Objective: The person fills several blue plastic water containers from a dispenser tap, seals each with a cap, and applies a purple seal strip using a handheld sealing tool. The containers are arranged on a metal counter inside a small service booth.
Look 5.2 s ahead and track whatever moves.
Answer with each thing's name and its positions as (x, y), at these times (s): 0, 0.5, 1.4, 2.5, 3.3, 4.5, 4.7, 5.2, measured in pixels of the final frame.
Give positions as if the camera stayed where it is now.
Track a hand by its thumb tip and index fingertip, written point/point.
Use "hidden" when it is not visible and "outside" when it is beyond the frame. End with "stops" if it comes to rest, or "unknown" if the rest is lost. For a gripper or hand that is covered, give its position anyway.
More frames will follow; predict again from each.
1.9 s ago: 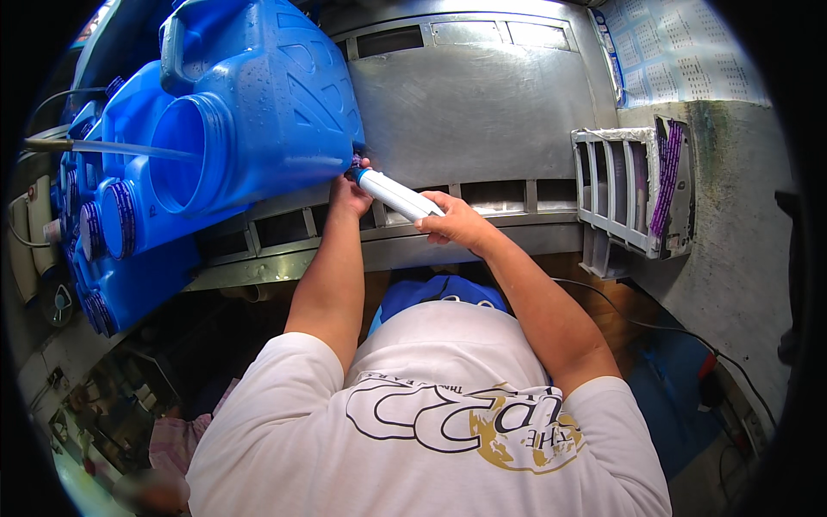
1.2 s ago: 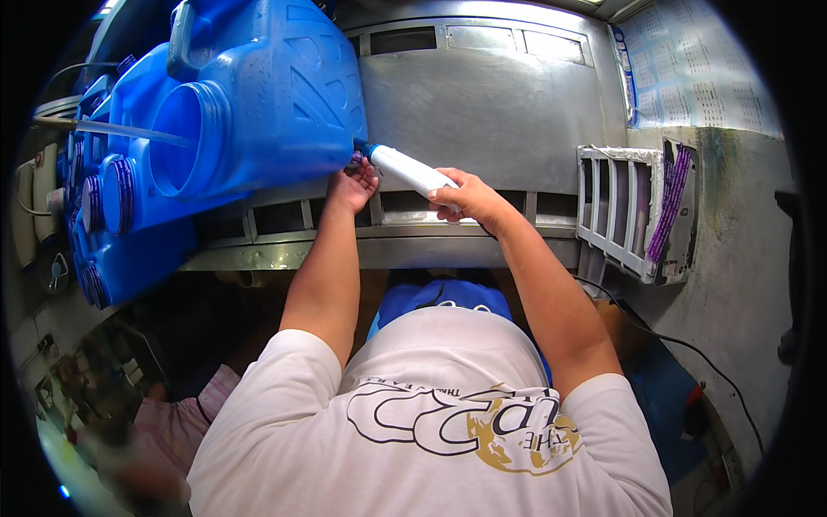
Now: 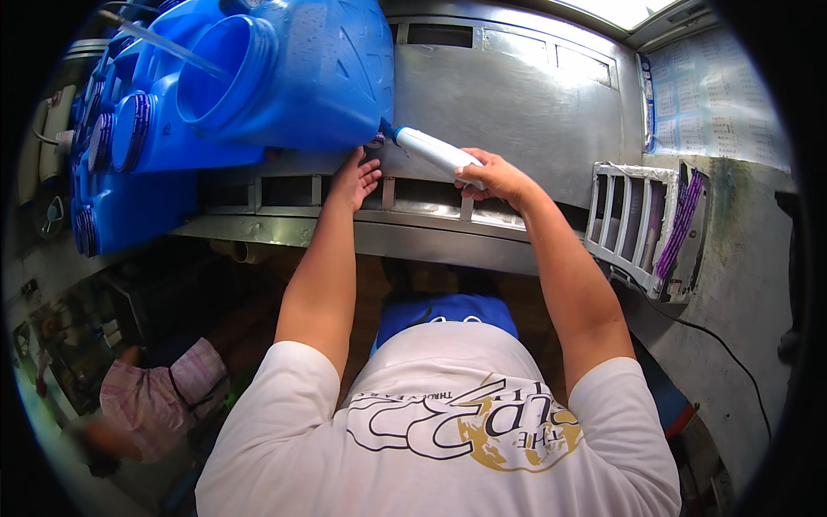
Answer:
white heat gun with blue nozzle: (437, 154) (401, 195) (372, 187) (440, 144) (439, 164) (705, 260) (704, 249) (705, 257)
left hand: (358, 146)/(363, 153) (315, 231)/(319, 226) (283, 264)/(283, 251) (147, 100)/(132, 98) (148, 105)/(134, 102) (156, 81)/(142, 83) unknown
right hand: (455, 172)/(456, 157) (407, 232)/(428, 198) (381, 216)/(408, 181) (469, 151)/(461, 143) (473, 171)/(461, 168) (703, 288)/(700, 266) (702, 278)/(705, 270) (664, 196)/(675, 194)

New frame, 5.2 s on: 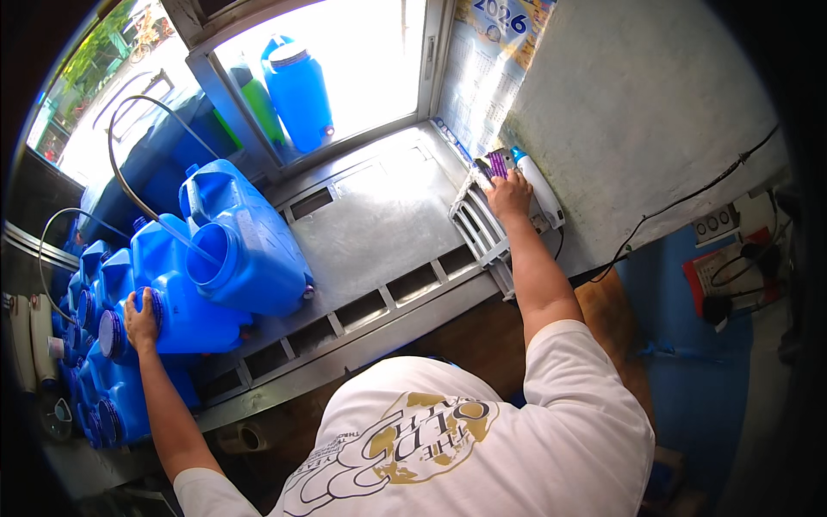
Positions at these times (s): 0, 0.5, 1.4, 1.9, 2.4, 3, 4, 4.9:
small purple seal sleeve: hidden (491, 188) (341, 40) (390, 283) (451, 322) (441, 305) (356, 253) (210, 177)
left hand: (146, 290)/(131, 293) (143, 295)/(129, 298) (156, 295)/(133, 301) (168, 298)/(136, 297) (170, 295)/(143, 285) (166, 285)/(139, 288) (153, 285)/(136, 297) (154, 286)/(138, 301)
right hand: (490, 189)/(495, 180) (486, 199)/(491, 189) (341, 36)/(342, 31) (388, 283)/(387, 278) (441, 323)/(445, 316) (436, 313)/(439, 304) (354, 260)/(352, 260) (208, 182)/(206, 183)

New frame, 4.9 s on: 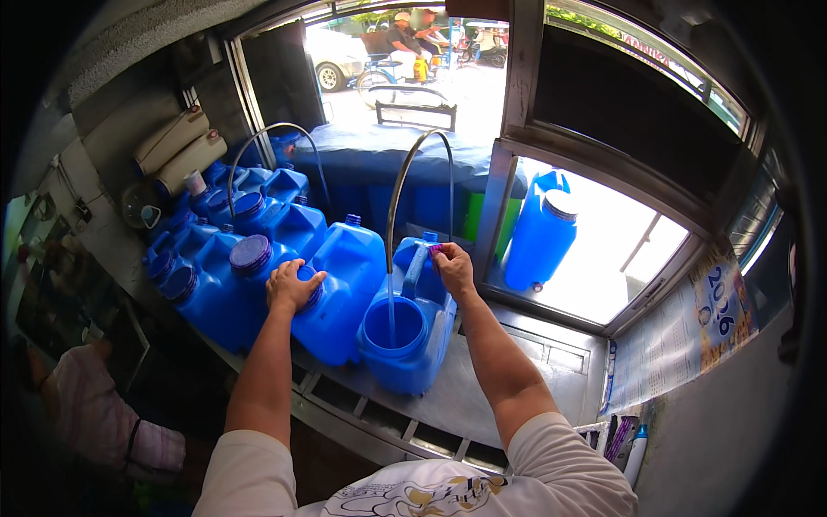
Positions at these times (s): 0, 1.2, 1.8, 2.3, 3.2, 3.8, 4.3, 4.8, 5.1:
small purple seal sleeve: (438, 249) (431, 246) (431, 245) (431, 244) (432, 244) (431, 242) (432, 243) (457, 279) (459, 282)
right hand: (434, 252)/(432, 250) (429, 245)/(431, 244) (429, 243)/(432, 241) (430, 244)/(432, 243) (430, 244)/(432, 243) (430, 243)/(432, 243) (430, 242)/(432, 241) (457, 272)/(457, 268) (458, 281)/(458, 275)

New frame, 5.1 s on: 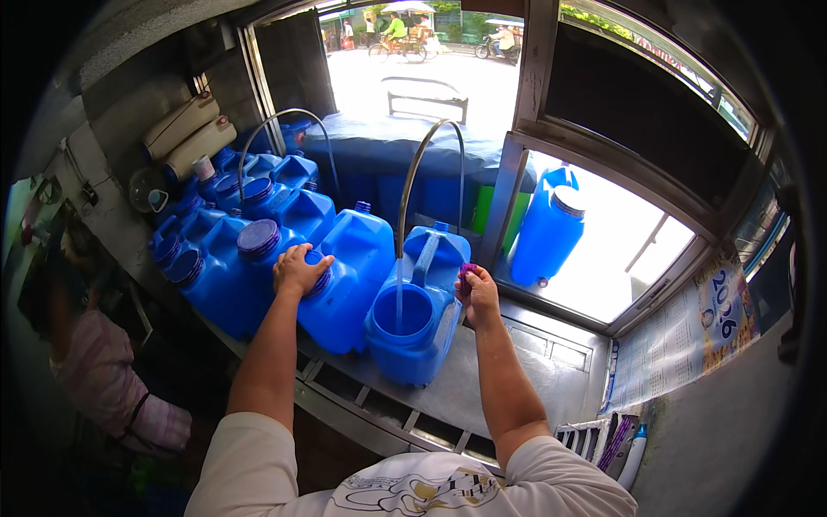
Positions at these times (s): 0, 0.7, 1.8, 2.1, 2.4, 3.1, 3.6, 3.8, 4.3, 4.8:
small purple seal sleeve: (467, 273) (443, 263) (440, 265) (441, 262) (437, 266) (436, 264) (444, 257) (445, 257) (457, 257) (482, 276)
left hand: (330, 258)/(306, 247) (330, 258)/(306, 246) (331, 258)/(305, 246) (330, 257)/(306, 246) (329, 258)/(305, 246) (329, 257)/(304, 246) (330, 254)/(304, 238) (306, 270)/(288, 258) (326, 417)/(322, 400) (364, 275)/(355, 254)
right hand: (465, 273)/(466, 267) (444, 261)/(446, 258) (436, 263)/(438, 262) (439, 263)/(440, 262) (434, 266)/(435, 262) (436, 266)/(434, 264) (441, 260)/(443, 256) (442, 257)/(443, 253) (456, 255)/(458, 253) (485, 276)/(485, 274)

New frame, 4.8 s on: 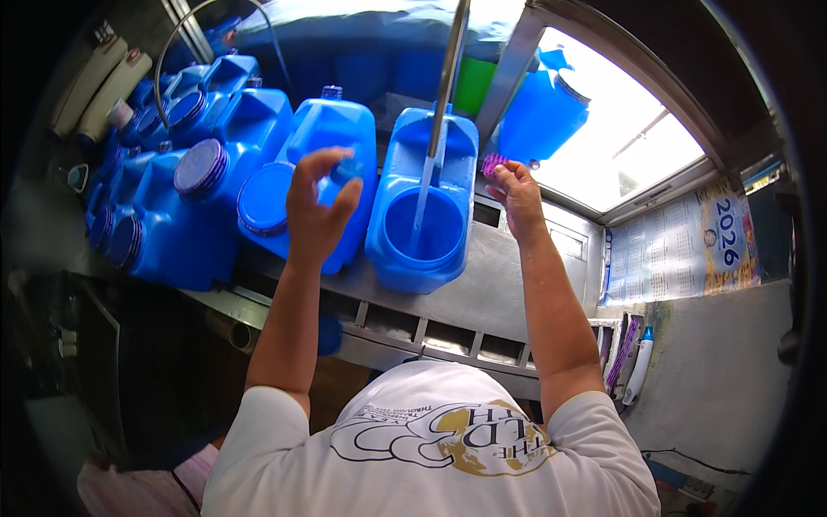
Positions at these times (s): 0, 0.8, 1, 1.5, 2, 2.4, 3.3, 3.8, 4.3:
white heat gun with blue nozzle: (638, 367) (638, 367) (638, 367) (638, 367) (638, 367) (638, 367) (638, 364) (648, 352) (675, 309)
small purple seal sleeve: (494, 165) (491, 168) (479, 124) (435, 100) (433, 104) stops
small blue cap: (346, 168) (435, 111) (435, 109) (435, 109) (435, 109) hidden hidden hidden hidden
left hand: (357, 184)/(341, 158) (437, 112)/(434, 101) (431, 104)/(430, 92) (420, 103)/(425, 95) (434, 101)/(434, 93) (434, 104)/(437, 98) (431, 81)/(422, 93) (430, 106)/(427, 96) (436, 99)/(435, 96)
right hand: (498, 165)/(496, 163) (493, 168)/(490, 167) (483, 123)/(480, 126) (442, 93)/(440, 95) (463, 93)/(456, 87) (612, 250)/(619, 238) (620, 392)/(638, 384) (632, 376)/(637, 375) (657, 339)/(659, 337)

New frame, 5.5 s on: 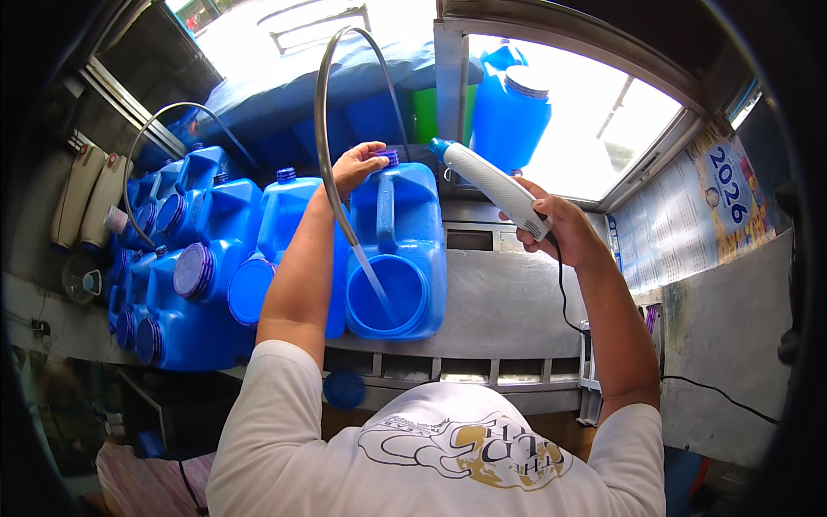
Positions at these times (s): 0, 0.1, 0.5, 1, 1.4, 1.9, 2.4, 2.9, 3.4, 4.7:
white heat gun with blue nozzle: (491, 186) (482, 182) (477, 174) (470, 164) (467, 164) (463, 164) (461, 165) (461, 167) (446, 158) (445, 155)
left hand: (388, 157)/(385, 146) (390, 158)/(388, 148) (394, 159)/(391, 156) (395, 159)/(391, 156) (394, 156)/(391, 153) (395, 157)/(392, 153) (370, 147)/(384, 147) stops
right hand: (540, 202)/(507, 182) (533, 195)/(498, 179) (520, 182)/(491, 173) (507, 173)/(485, 164) (502, 169)/(484, 164) (492, 179)/(481, 163) (489, 183)/(480, 165) (488, 183)/(480, 162) (475, 173)/(469, 150) (475, 166)/(470, 148)

